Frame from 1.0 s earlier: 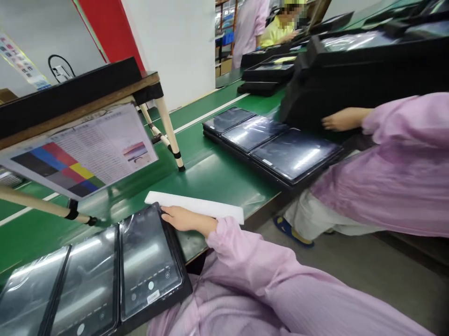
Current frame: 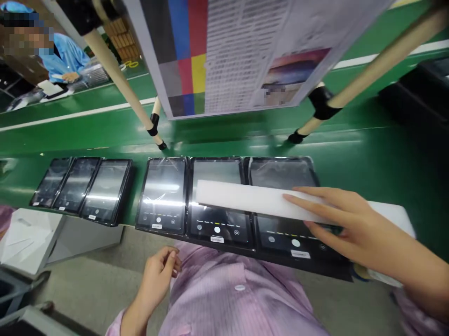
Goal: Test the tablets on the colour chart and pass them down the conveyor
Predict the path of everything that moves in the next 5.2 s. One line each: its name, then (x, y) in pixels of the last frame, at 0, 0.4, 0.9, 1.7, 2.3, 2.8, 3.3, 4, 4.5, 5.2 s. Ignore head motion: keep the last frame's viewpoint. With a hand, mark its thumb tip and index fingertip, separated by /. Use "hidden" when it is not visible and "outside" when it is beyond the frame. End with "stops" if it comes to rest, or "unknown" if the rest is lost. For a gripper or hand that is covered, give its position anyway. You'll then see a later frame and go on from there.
white foam strip: (298, 205) (266, 195) (258, 198) (351, 214) (280, 197) (251, 195) (277, 197) (389, 230) (387, 230) (384, 198)
left hand: (176, 250)/(176, 254) (154, 236)/(161, 221) (142, 237)/(145, 217) (215, 238)/(219, 229) (168, 240)/(176, 233) (149, 232)/(156, 223) (182, 234)/(192, 230) (294, 258)/(309, 245) (285, 261)/(303, 252) (231, 249)/(236, 235)
right hand: (309, 214)/(288, 194) (256, 199)/(234, 184) (255, 201)/(233, 185) (357, 217)/(334, 202) (278, 203)/(259, 184) (247, 200)/(228, 185) (277, 199)/(259, 186) (444, 243)/(396, 219) (445, 242)/(398, 218) (368, 216)/(387, 205)

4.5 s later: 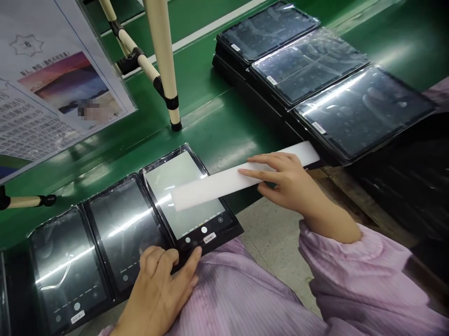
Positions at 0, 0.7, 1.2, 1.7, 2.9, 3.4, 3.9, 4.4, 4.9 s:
white foam strip: (246, 175) (237, 153) (241, 160) stops
black tablet: (69, 269) (69, 269) (69, 269) (69, 269) outside hidden hidden hidden hidden
left hand: (186, 269)/(196, 248) (155, 281)/(157, 259) (95, 325)/(97, 303) (93, 314)/(59, 307) outside outside unknown
right hand: (260, 176)/(239, 173) (232, 174)/(238, 159) (213, 219)/(213, 183) (211, 209)/(212, 186) outside/(60, 277) unknown

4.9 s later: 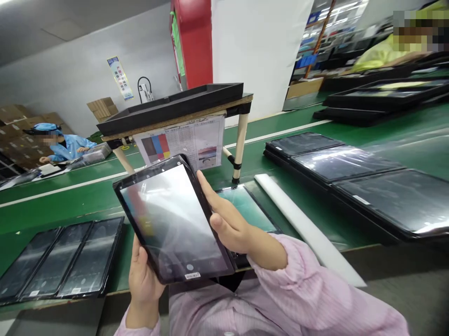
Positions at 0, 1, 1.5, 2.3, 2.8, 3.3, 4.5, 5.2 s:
black tablet: (174, 220) (156, 242) (145, 246) stops
black tablet: (226, 201) (226, 201) (187, 207) (207, 223) (175, 212) (173, 205) (196, 213) (204, 230)
black tablet: (251, 210) (251, 210) (251, 210) (251, 210) (251, 210) (251, 210) (251, 210) (247, 222)
left hand: (140, 242)/(136, 226) (136, 238)/(138, 233) (181, 282)/(188, 282) (166, 260)/(177, 243) (153, 246)/(151, 230) (192, 248)/(144, 224) (164, 244)/(156, 226) (182, 235)/(177, 227)
right hand: (210, 217)/(198, 171) (202, 194)/(206, 195) (201, 184)/(201, 185) (230, 183)/(229, 170) (225, 190)/(200, 184) (217, 181)/(197, 180) (223, 200)/(211, 166) (251, 195)/(250, 196)

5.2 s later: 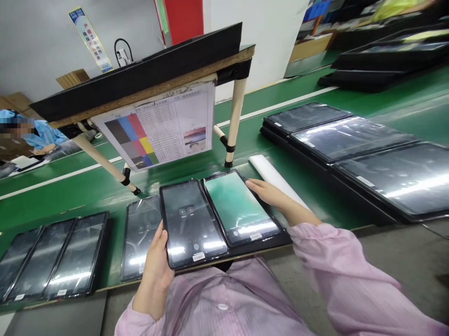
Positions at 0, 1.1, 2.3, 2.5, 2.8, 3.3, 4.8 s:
black tablet: (239, 208) (231, 215) (166, 204) (166, 204) (165, 203) (165, 204) (250, 211)
left hand: (168, 231)/(164, 220) (191, 254)/(183, 219) (174, 251)/(122, 238) (175, 250)/(122, 239) (174, 249)/(122, 238) (179, 248)/(122, 239) (239, 231)/(222, 207)
right hand: (244, 180)/(242, 180) (251, 198)/(265, 153) (197, 178)/(175, 174) (196, 179)/(175, 174) (197, 180)/(176, 175) (198, 181)/(176, 181) (268, 172)/(253, 168)

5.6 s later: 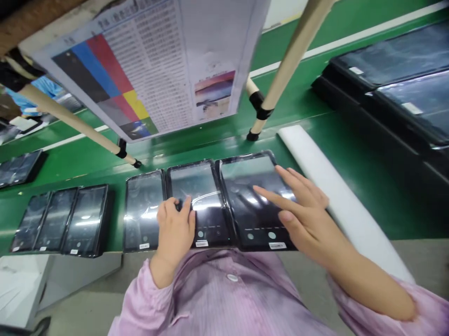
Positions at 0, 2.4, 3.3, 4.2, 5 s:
white foam strip: (335, 194) (335, 194) (335, 194) (335, 194) (278, 192)
black tablet: (30, 222) (30, 222) (65, 233) (103, 230) (142, 216)
black tablet: (55, 219) (55, 219) (94, 225) (165, 217) (199, 206)
black tablet: (86, 220) (86, 220) (132, 214) (247, 212) (275, 198)
black tray: (60, 224) (58, 226) (81, 244) (163, 229) (201, 212)
left hand: (189, 212)/(191, 197) (79, 254)/(80, 252) (104, 274)/(104, 276) (73, 259)/(78, 252) (93, 255)/(108, 231)
right hand: (278, 209)/(254, 191) (287, 212)/(268, 196) (129, 213)/(137, 200) (284, 205)/(265, 182) unknown

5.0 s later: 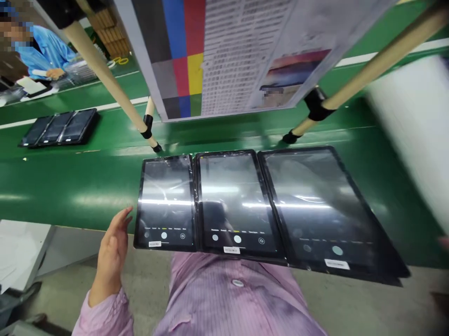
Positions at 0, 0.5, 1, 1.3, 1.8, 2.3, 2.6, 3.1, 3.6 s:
white foam strip: (319, 201) (280, 191) (291, 194) (380, 210) outside outside outside outside (447, 208)
left hand: (116, 238)/(127, 214) (153, 264)/(163, 239) (154, 277)/(166, 247) (236, 271)/(239, 247) (314, 295)/(306, 265) (370, 285)/(364, 257) (302, 283)/(329, 266) (262, 267)/(268, 249) (204, 263)/(217, 244)

